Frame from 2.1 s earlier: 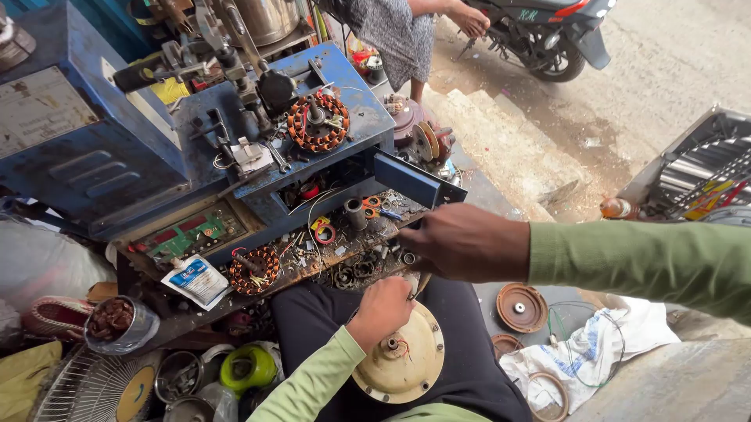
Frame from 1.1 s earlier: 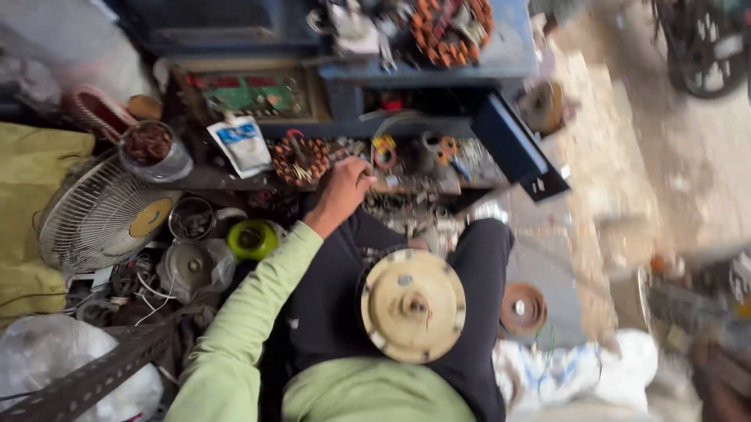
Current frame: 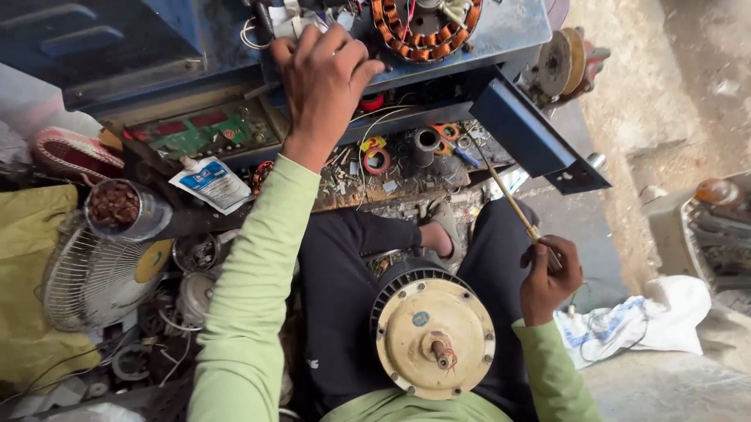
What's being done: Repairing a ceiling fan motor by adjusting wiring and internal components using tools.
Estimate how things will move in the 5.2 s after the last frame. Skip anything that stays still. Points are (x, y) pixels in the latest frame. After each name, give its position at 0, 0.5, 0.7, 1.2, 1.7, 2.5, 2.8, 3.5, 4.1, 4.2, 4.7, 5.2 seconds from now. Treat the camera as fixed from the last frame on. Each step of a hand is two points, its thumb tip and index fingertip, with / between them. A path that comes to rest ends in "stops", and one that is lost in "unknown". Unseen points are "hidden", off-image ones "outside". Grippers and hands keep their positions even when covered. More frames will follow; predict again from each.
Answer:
cream round ceiling fan motor: (435, 339) (442, 336) (442, 335) (449, 325) (453, 327) (430, 323) (439, 319) (438, 323) (434, 333) (439, 330) (444, 322) (475, 328)
claw hammer with metal handle: hidden hidden hidden (533, 366) (538, 347) outside outside outside outside outside (571, 385) (559, 355)
left hand: (384, 70)/(365, 57) (439, 368)/(432, 331) (453, 366)/(458, 357) (458, 349)/(431, 279) (468, 354)/(420, 275) (450, 342)/(405, 277) (452, 339)/(407, 274) (463, 348)/(409, 275) (466, 355)/(412, 285) (466, 354)/(415, 285) (473, 336)/(428, 275) (481, 346)/(422, 273)

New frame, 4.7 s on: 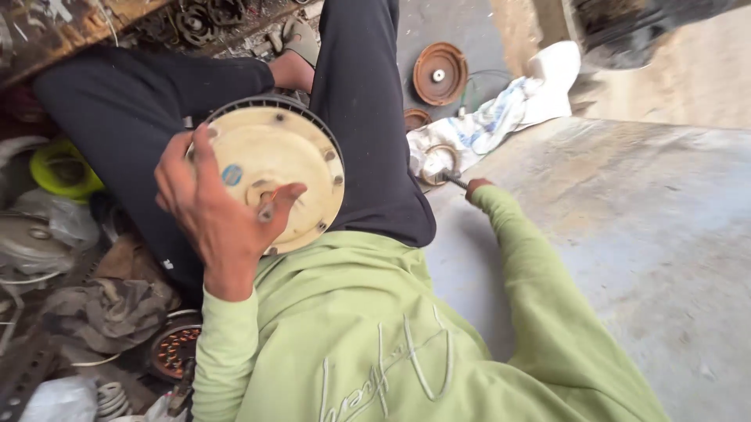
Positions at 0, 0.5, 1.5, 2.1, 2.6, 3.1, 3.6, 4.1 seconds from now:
cream round ceiling fan motor: (268, 179) (287, 170) (212, 201) (210, 208) (203, 216) (190, 217) (232, 188) (210, 182)
claw hammer with metal handle: (456, 181) (435, 169) (399, 232) (203, 369) (175, 388) (425, 151) (430, 182) (435, 211)
left hand: (306, 179)/(206, 127) (284, 186)/(189, 127) (253, 202)/(116, 146) (250, 220)/(123, 157) (250, 221)/(103, 159) (238, 218)/(80, 160) (240, 236)/(119, 165) (126, 227)/(79, 191)
right hand: (472, 188)/(475, 189) (443, 186)/(444, 188) (456, 218)/(451, 207) (395, 267)/(397, 263) (396, 267)/(397, 259) (457, 146)/(465, 151) (422, 130)/(429, 132) (429, 85)/(431, 89)

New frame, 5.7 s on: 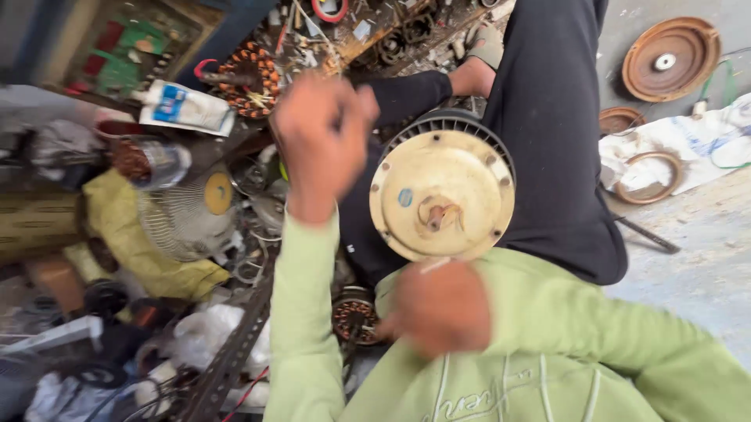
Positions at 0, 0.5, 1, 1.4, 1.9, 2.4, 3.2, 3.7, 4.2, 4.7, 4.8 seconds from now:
cream round ceiling fan motor: (442, 197) (442, 197) (442, 197) (442, 197) (465, 197) (480, 194) (471, 197) (467, 193) (461, 193) stops
left hand: (380, 106)/(367, 107) (317, 4)/(297, 7) (707, 385)/(672, 323) outside (419, 224)/(414, 219) (484, 192)/(473, 183) (482, 248)/(463, 228) (481, 243)/(463, 224) (480, 241)/(464, 222) (480, 242)/(434, 197) (480, 240)/(433, 198)
right hand: (397, 323)/(398, 308) (334, 413)/(328, 376) unknown

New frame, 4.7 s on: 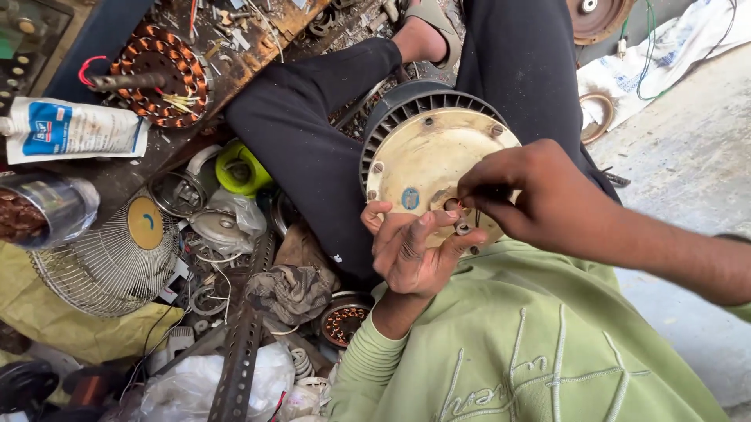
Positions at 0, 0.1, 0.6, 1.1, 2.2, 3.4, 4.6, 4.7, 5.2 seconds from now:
cream round ceiling fan motor: (444, 181) (441, 180) (440, 171) (442, 168) (445, 166) (439, 161) (453, 159) stops
left hand: (482, 236)/(427, 209) (481, 233)/(427, 210) (480, 232)/(422, 206) (480, 230)/(436, 200) (479, 229)/(459, 213) (479, 223)/(456, 214) (452, 220)/(443, 205) (452, 221)/(445, 206) (463, 205)/(452, 195)
right hand: (472, 201)/(463, 194) (466, 202)/(454, 194) (476, 199)/(467, 190) (473, 198)/(459, 189) (471, 195)/(464, 184) (471, 201)/(464, 195) (485, 169)/(482, 158) (483, 167)/(482, 155) outside

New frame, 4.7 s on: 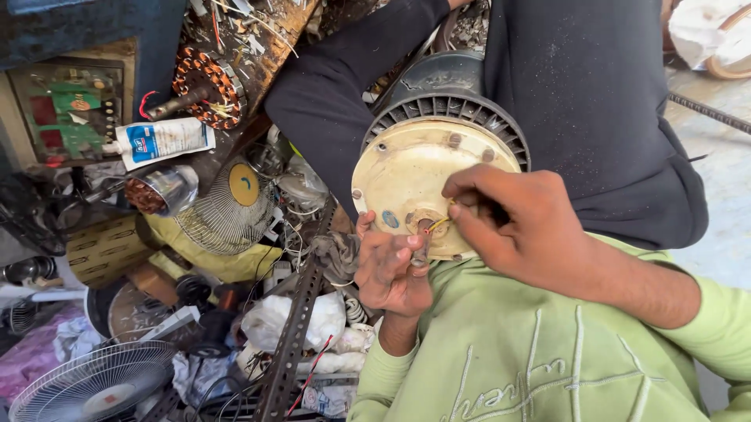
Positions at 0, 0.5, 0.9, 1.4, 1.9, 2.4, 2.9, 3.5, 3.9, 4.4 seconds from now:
cream round ceiling fan motor: (437, 190) (421, 194) (411, 188) (419, 161) (418, 161) (411, 160) (416, 163) (415, 165) (396, 173) (376, 196)
blue-handled screwdriver: hidden hidden hidden (602, 203) (539, 265) (519, 272) (504, 250) (511, 246) (520, 179) (576, 237)
left hand: (423, 257)/(409, 247) (424, 250)/(413, 238) (419, 260)/(401, 230) (426, 239)/(409, 211) (430, 238)/(409, 213) (422, 237)/(400, 210) (425, 239)/(405, 216) (424, 243)/(405, 217) (419, 243)/(401, 219) (417, 247)/(400, 216)
right hand: (454, 209)/(452, 197) outside outside (605, 219)/(601, 192) (534, 273)/(546, 261) (522, 276)/(501, 262) (501, 258)/(492, 243) (499, 246)/(509, 245) (526, 180)/(515, 181) (569, 250)/(592, 223)

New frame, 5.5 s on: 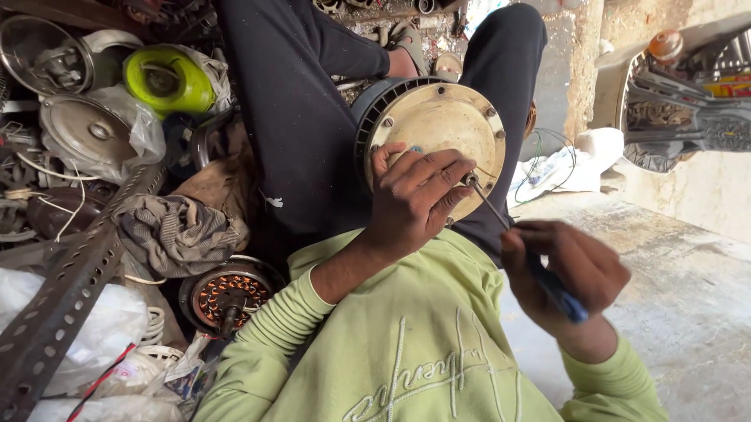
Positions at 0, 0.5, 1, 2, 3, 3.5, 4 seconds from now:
blue-handled screwdriver: (528, 252) (510, 249) (528, 264) (526, 242) (522, 244) (502, 252) (491, 236)
left hand: (472, 190)/(473, 164) (466, 187)/(470, 162) (468, 180)/(464, 159) (470, 181)/(463, 156) (470, 179)/(463, 152) stops
right hand: (507, 228)/(519, 240) (475, 233)/(494, 232) (509, 245)/(524, 247) (500, 227)/(515, 228) (491, 231)/(506, 228) (493, 243)/(502, 243) (495, 242)/(499, 237)

